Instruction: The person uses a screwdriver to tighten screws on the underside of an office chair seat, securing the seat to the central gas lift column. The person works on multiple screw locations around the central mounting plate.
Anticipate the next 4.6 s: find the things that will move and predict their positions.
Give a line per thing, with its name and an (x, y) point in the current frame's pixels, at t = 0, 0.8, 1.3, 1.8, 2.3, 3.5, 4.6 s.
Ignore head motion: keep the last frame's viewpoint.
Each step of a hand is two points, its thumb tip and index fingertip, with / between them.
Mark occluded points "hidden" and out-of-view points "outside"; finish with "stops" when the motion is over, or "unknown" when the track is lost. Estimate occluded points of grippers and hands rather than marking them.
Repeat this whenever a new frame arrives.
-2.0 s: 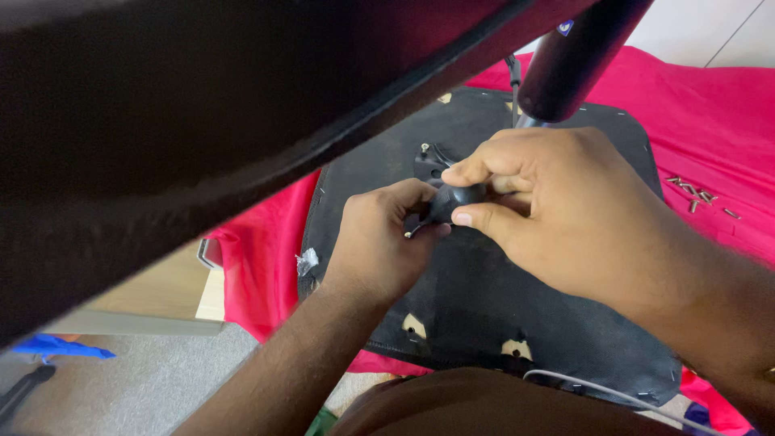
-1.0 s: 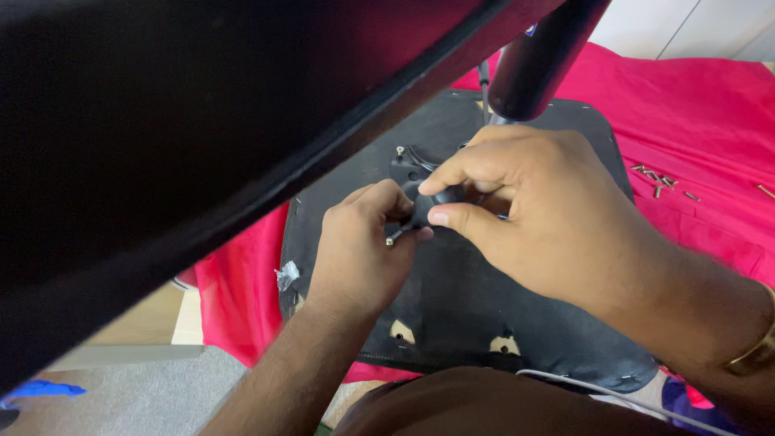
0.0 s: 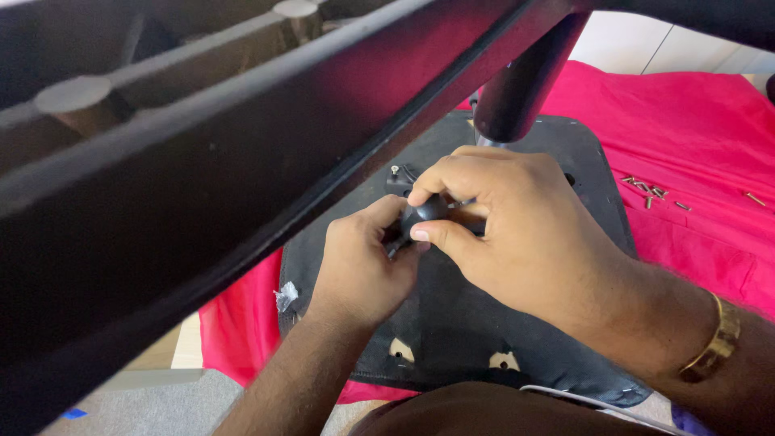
black-handled screwdriver: (423, 217) (414, 208) (403, 213) (406, 224) (408, 225) (402, 222) (411, 222)
left hand: (426, 240)/(420, 219) (410, 235)/(414, 215) (409, 233)/(414, 204) (415, 241)/(409, 209) (417, 239)/(406, 208) (413, 243)/(403, 218) (408, 242)/(390, 231)
right hand: (418, 230)/(419, 199) (401, 225)/(408, 181) (399, 226)/(394, 191) (409, 226)/(398, 206) (407, 233)/(395, 212) (405, 226)/(399, 197) (401, 243)/(417, 211)

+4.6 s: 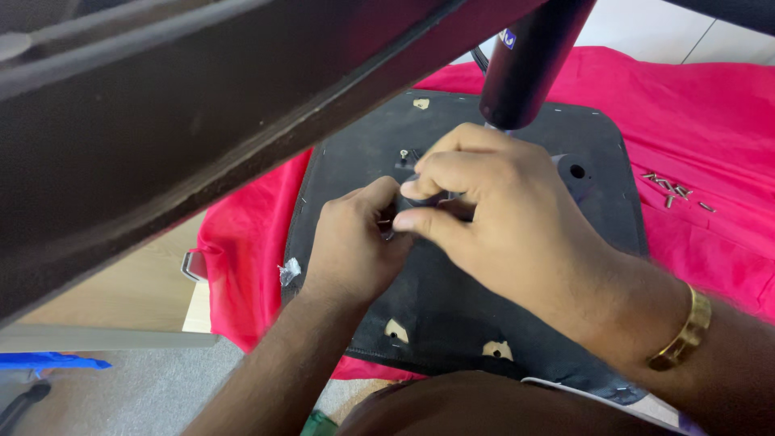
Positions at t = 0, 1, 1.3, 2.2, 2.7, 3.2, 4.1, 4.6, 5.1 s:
black-handled screwdriver: (414, 202) (413, 196) (413, 185) (412, 208) (409, 205) (406, 199) (398, 200) (395, 207) (395, 207)
small silver screw: hidden hidden hidden (377, 228) (383, 237) (386, 241) (384, 242) hidden hidden
left hand: (412, 222)/(395, 211) (420, 236)/(407, 215) (419, 237)/(394, 222) (407, 248)/(401, 213) (389, 249)/(386, 240) (386, 245)/(388, 238) (386, 244)/(389, 235) (387, 245)/(387, 240) (391, 245)/(381, 240)
right hand: (400, 221)/(418, 191) (391, 209)/(408, 176) (397, 189)/(420, 167) (381, 203)/(393, 190) (396, 212)/(400, 190) (403, 216)/(415, 182) (388, 216)/(401, 194) (382, 229)/(402, 199) (391, 221)/(390, 191)

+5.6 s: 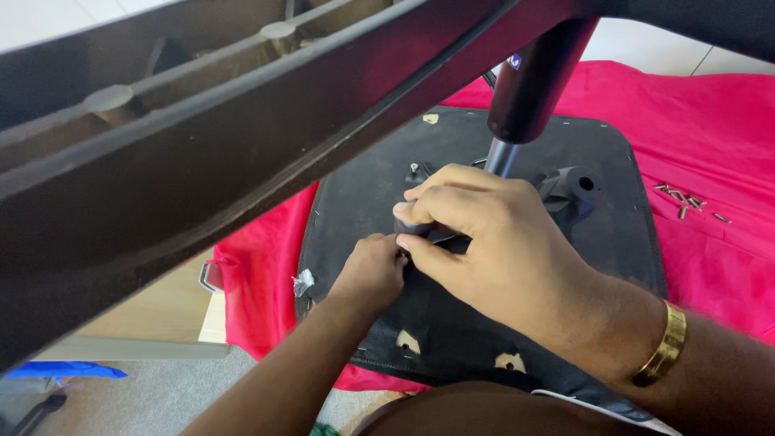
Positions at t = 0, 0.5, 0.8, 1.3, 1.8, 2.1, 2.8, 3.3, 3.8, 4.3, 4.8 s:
black-handled screwdriver: (412, 228) (418, 217) (423, 210) (409, 222) (413, 217) (413, 218) (414, 220) (410, 222) (407, 216) (410, 217) (401, 216)
right hand: (404, 242)/(409, 217) (412, 222)/(416, 202) (418, 220)/(423, 189) (406, 236)/(414, 212) (407, 228)/(417, 205) (406, 232)/(414, 209) (398, 241)/(413, 211) (406, 232)/(405, 210) (395, 228)/(395, 206) (403, 229)/(395, 206) (398, 234)/(384, 205)

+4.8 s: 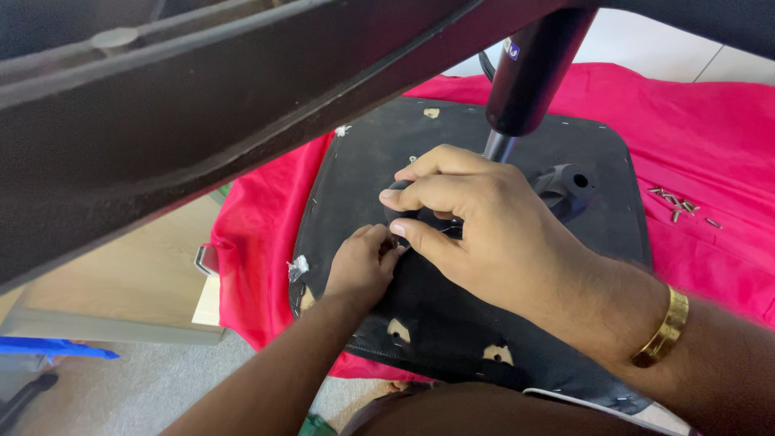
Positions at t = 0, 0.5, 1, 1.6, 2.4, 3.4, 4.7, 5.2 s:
black-handled screwdriver: (403, 210) (384, 223) (400, 217) (379, 239) (374, 229) (407, 223) (439, 210) (438, 206)
small silver screw: hidden hidden hidden hidden (392, 244) (402, 244) (406, 253) (407, 251)
left hand: (402, 249)/(389, 247) (387, 250)/(392, 240) (404, 258)/(400, 245) (402, 266)/(396, 228) (406, 277)/(385, 236) (398, 257)/(385, 235) (411, 259)/(409, 255) (414, 256)/(407, 257)
right hand: (399, 227)/(386, 198) (384, 252)/(367, 229) (398, 233)/(388, 212) (383, 250)/(360, 210) (370, 233)/(371, 207) (397, 227)/(404, 204) (432, 226)/(451, 195) (425, 221)/(439, 189)

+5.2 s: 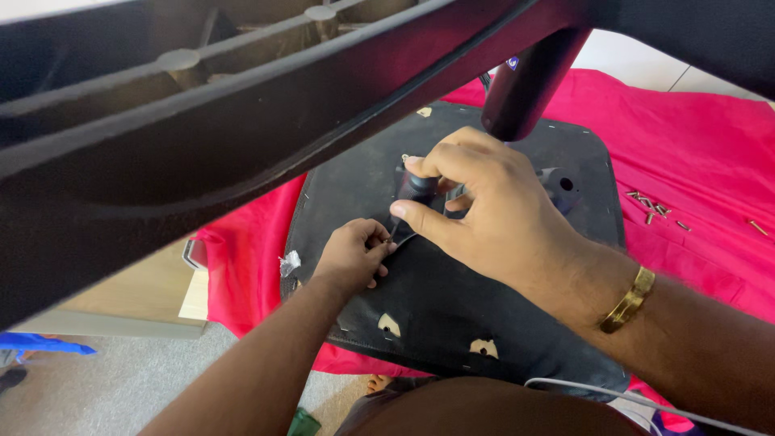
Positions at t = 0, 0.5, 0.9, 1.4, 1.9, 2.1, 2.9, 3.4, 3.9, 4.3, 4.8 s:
black-handled screwdriver: (415, 193) (419, 184) (407, 203) (400, 190) (384, 199) (380, 199) (392, 201) (391, 198) (393, 209) (392, 218) (390, 229)
left hand: (394, 246)/(388, 247) (390, 247)/(390, 239) (382, 249)/(380, 240) (390, 250)/(380, 247) (402, 244)/(395, 237) (399, 245)/(390, 239) (402, 234)/(399, 201) (402, 223)/(387, 215) (403, 230)/(387, 225) (407, 231)/(386, 225) (399, 241)/(393, 229)
right hand: (402, 208)/(417, 176) (415, 188)/(423, 165) (407, 214)/(398, 186) (396, 197)/(394, 169) (378, 206)/(383, 184) (375, 206)/(379, 187) (393, 208)/(391, 187) (389, 212)/(399, 198) (388, 226)/(402, 195) (396, 231)/(394, 208) (380, 250)/(392, 231)

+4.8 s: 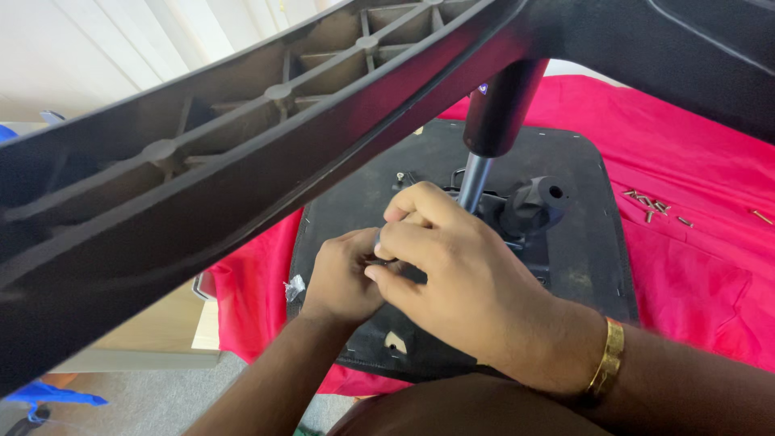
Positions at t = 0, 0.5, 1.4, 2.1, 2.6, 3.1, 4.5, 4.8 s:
black-handled screwdriver: (390, 256) (394, 245) (396, 234) (393, 236) (390, 238) (392, 236) (423, 239) (424, 244)
left hand: (401, 265)/(394, 253) (414, 259)/(409, 241) (406, 254)/(385, 244) (400, 255)/(389, 238) (421, 253)/(393, 244) (417, 252)/(403, 239) (398, 268)/(397, 258) (398, 267)/(396, 257)
right hand: (381, 279)/(390, 260) (397, 257)/(388, 232) (387, 246)/(396, 226) (389, 251)/(390, 227) (382, 257)/(386, 232) (394, 253)/(388, 226) (427, 245)/(411, 220) (427, 252)/(404, 227)

